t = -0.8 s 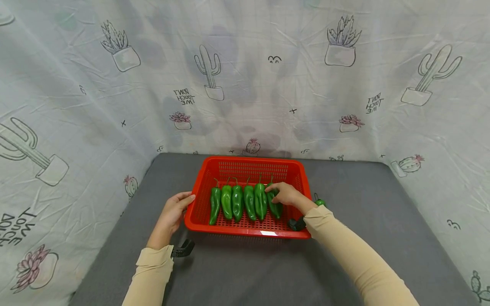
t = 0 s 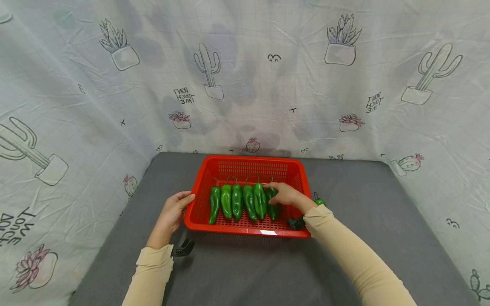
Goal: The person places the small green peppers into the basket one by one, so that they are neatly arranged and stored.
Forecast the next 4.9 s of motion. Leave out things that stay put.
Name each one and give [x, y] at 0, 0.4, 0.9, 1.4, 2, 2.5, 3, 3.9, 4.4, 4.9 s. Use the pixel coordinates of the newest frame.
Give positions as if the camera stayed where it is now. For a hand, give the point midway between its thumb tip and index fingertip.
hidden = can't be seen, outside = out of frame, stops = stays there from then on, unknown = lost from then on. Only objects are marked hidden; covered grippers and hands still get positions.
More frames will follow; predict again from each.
plump green pepper: [321, 203] [321, 203] [321, 203] [321, 203] [321, 203] [320, 223] [318, 226] [326, 207] [324, 190] [306, 184]
right hand: [264, 195] [266, 188] [265, 181] [283, 168] [320, 186] [314, 210] [312, 213] [320, 192] [318, 174] [306, 164]

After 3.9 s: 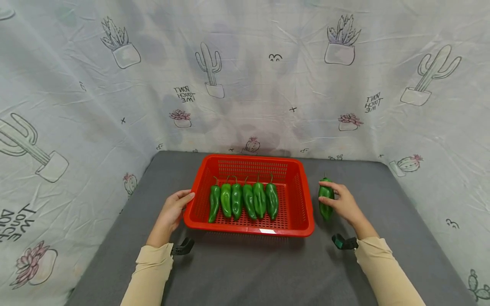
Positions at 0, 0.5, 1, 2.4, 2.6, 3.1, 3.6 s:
plump green pepper: [326, 199] [324, 179] [308, 171] [281, 192] [280, 194] [280, 203] [282, 205]
right hand: [319, 191] [317, 173] [305, 163] [272, 182] [272, 185] [274, 192] [277, 194]

